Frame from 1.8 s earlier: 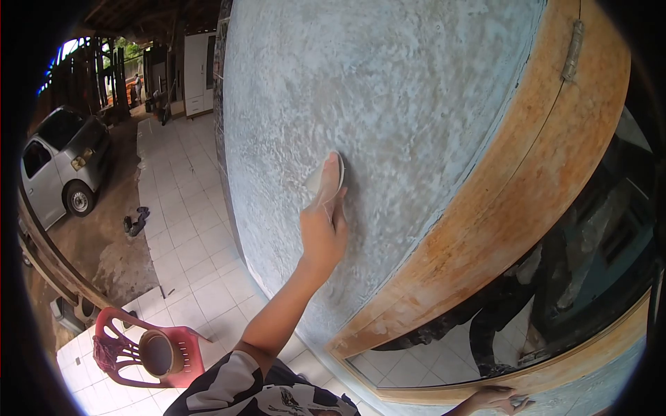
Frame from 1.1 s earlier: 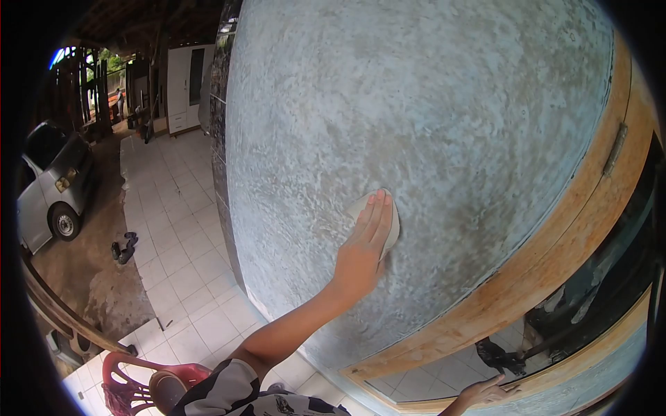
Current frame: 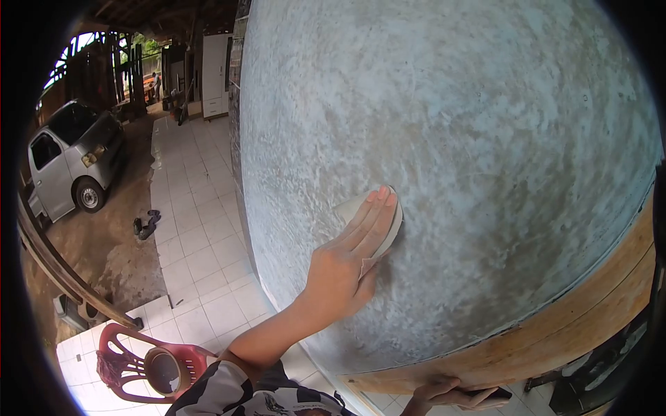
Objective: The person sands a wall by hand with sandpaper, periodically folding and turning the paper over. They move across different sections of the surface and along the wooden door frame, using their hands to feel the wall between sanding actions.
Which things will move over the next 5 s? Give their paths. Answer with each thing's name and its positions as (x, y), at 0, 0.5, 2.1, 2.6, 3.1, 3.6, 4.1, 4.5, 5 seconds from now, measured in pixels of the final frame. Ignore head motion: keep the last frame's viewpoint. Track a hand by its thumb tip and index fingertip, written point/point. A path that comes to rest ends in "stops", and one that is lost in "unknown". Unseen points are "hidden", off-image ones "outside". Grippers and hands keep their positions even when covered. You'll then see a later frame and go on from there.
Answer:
folded sheet of sandpaper: (373, 219) (376, 231) (370, 217) (381, 252) (388, 256) (393, 245) (390, 254) (387, 238) (389, 226)
left hand: (362, 265)/(390, 204) (366, 265)/(392, 204) (370, 259)/(385, 191) (375, 281)/(393, 222) (385, 291)/(406, 231) (391, 288)/(406, 223) (389, 284)/(402, 219) (385, 275)/(402, 210) (387, 269)/(408, 201)

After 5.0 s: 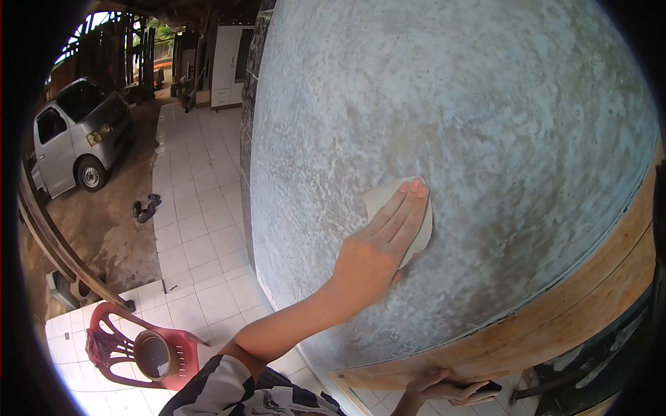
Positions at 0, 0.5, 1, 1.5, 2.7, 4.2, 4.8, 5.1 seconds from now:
folded sheet of sandpaper: (401, 214) (393, 237) (397, 224) (398, 218) (396, 230) (348, 278) (460, 234) (458, 228)
left hand: (394, 257)/(420, 192) (393, 265)/(418, 207) (391, 259)/(418, 199) (390, 253)/(421, 191) (385, 261)/(420, 206) (312, 229)/(320, 203) (281, 154)/(277, 133) (278, 154)/(275, 132)

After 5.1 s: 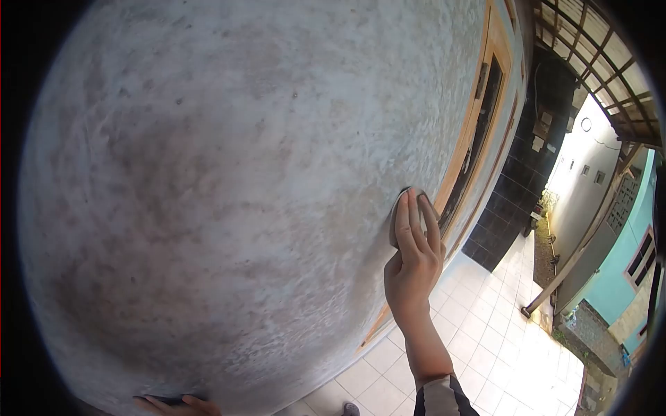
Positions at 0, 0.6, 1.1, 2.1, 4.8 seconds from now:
folded sheet of sandpaper: (408, 216) (411, 210) (418, 221) (421, 213) hidden
left hand: (182, 398)/(142, 396) (173, 389)/(135, 378) (174, 395)/(136, 384) (181, 394)/(142, 383) unknown

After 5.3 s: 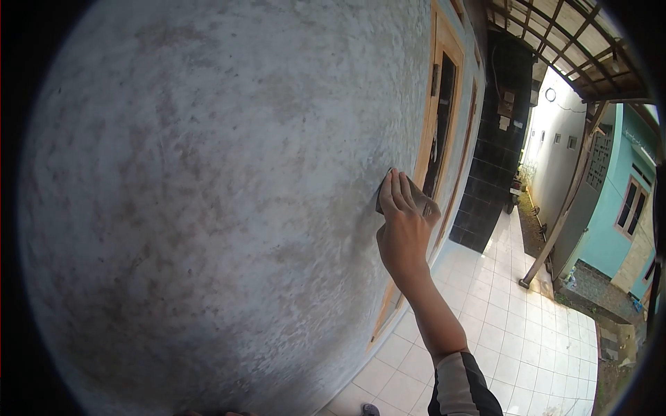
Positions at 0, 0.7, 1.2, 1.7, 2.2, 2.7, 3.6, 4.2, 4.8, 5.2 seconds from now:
folded sheet of sandpaper: (401, 194) (396, 225) (411, 324) (430, 299) (371, 263) (360, 220) (389, 204) (376, 202) stops
left hand: (229, 414)/(191, 413) (227, 415)/(187, 415) (424, 345)/(404, 314) (439, 306)/(422, 294) (379, 280)/(381, 244) (373, 225)/(367, 195) (384, 212)/(390, 182) (375, 216)/(381, 186) stops
right hand: (399, 214)/(392, 175) (398, 246)/(384, 209) (409, 338)/(402, 332) (433, 311)/(428, 295) (409, 283)/(411, 258) (412, 259)/(420, 240) (400, 258)/(409, 248) (384, 275)/(392, 261) (385, 282)/(391, 267) (383, 281)/(390, 266)

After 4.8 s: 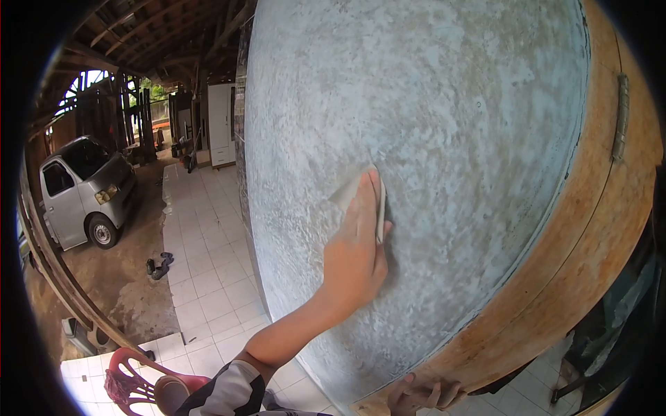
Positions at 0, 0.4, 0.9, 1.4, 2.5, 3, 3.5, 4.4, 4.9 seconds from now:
folded sheet of sandpaper: (361, 198) (356, 196) (378, 224) (374, 205) (377, 231) (375, 213) (373, 235) (335, 253) (292, 323)
left hand: (378, 231)/(364, 176) (375, 228)/(362, 175) (385, 248)/(380, 191) (382, 244)/(378, 183) (385, 257)/(381, 199) (386, 249)/(378, 191) (380, 258)/(376, 198) (330, 276)/(351, 242) (292, 314)/(301, 312)
right hand: (397, 380)/(411, 380) (399, 379)/(414, 379) (403, 381)/(426, 383) (412, 377)/(431, 378) (413, 374)/(434, 376) (411, 371)/(432, 373) unknown

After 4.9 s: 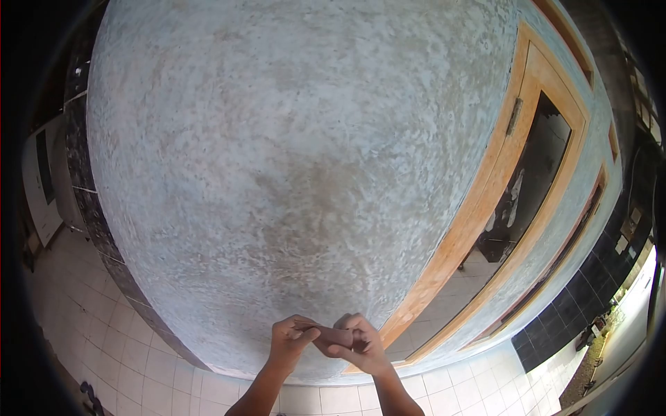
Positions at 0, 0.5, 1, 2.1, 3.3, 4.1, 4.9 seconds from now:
folded sheet of sandpaper: (333, 337) (435, 261) (418, 167) (392, 170) (402, 168) (413, 166) (420, 169)
left hand: (319, 333)/(320, 326) (214, 309)/(208, 298) (195, 275)/(158, 249) (203, 283)/(163, 246) (205, 292)/(181, 276) (205, 291)/(168, 255) (207, 299)/(178, 268)
right hand: (333, 342)/(344, 329) (429, 270)/(433, 240) (416, 196)/(407, 140) (396, 204)/(391, 139) (398, 205)/(419, 144) (410, 199)/(436, 146) (418, 198)/(444, 149)

